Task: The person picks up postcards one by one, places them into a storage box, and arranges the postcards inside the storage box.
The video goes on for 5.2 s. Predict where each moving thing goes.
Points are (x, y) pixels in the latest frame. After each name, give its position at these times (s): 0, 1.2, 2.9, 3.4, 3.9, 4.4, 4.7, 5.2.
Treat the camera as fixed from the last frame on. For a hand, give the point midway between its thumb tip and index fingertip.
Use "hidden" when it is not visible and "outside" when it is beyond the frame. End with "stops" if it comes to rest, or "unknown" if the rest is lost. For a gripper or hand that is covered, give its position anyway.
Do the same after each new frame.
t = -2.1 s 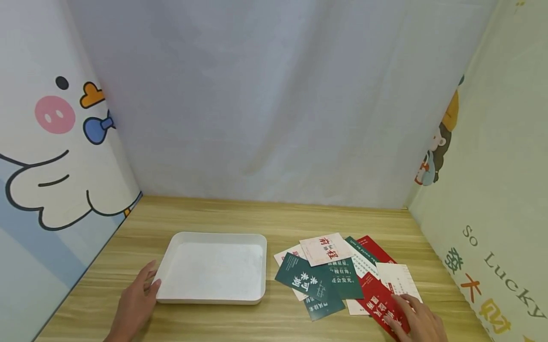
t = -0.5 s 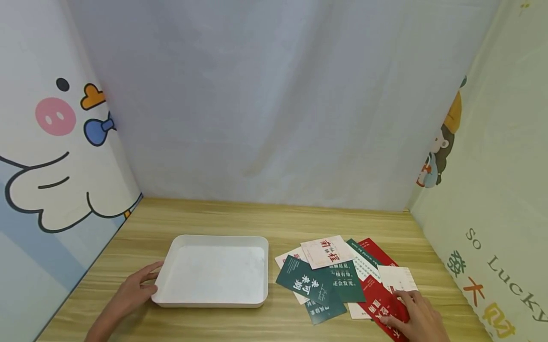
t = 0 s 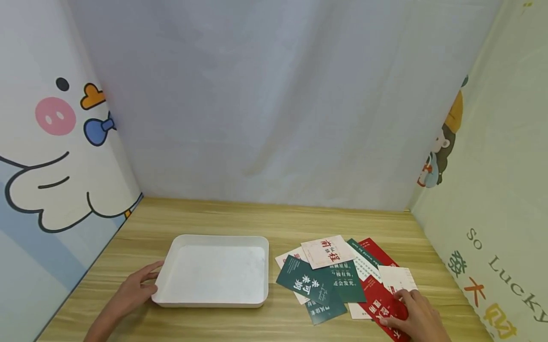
red postcard with white characters: (384, 307) (386, 309) hidden (382, 293) (362, 279) (338, 276) (324, 272) (304, 269)

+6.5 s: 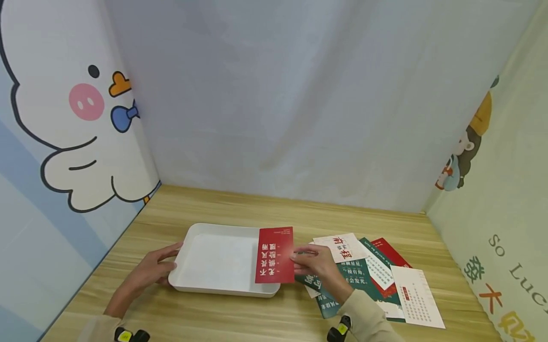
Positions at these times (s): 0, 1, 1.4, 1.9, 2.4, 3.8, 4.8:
red postcard with white characters: (275, 256) (256, 258) (251, 261) stops
green postcard with large white characters: (312, 279) (312, 279) (312, 279) (312, 279) (312, 279) (313, 269) (312, 268)
right hand: (288, 248) (266, 248) (261, 249) (263, 250) (272, 247) (313, 261) (315, 263)

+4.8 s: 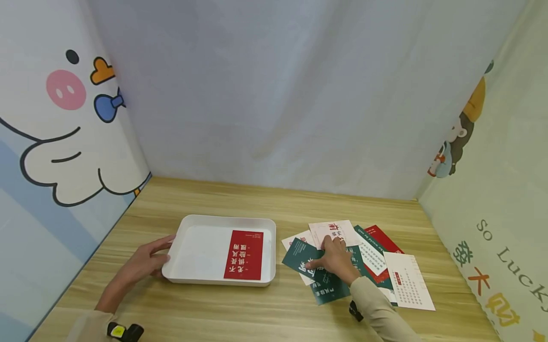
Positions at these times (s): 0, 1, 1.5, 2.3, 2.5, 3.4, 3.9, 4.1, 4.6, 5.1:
green postcard with large white characters: (307, 261) (312, 266) (313, 269) (314, 259) (313, 255) (293, 242) (268, 239) (261, 241) (250, 247) (247, 250)
right hand: (309, 253) (316, 250) (319, 252) (322, 250) (321, 249) (305, 240) (281, 237) (274, 238) (264, 242) (258, 243)

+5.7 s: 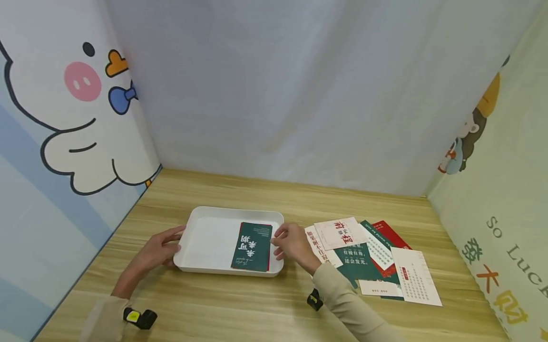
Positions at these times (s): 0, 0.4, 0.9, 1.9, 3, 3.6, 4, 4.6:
right hand: (270, 236) (276, 237) (295, 235) (318, 235) (324, 230) (323, 232) (324, 233) (328, 228)

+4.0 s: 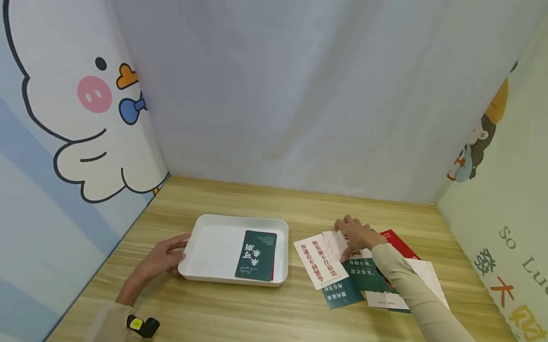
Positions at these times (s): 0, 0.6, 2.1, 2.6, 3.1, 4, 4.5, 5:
pale pink postcard with large red characters: (342, 243) (353, 246) (361, 279) (361, 279) (365, 277) (365, 277) (350, 261) (319, 250)
right hand: (329, 241) (333, 236) (341, 263) (341, 264) (348, 255) (359, 250) (353, 241) (329, 234)

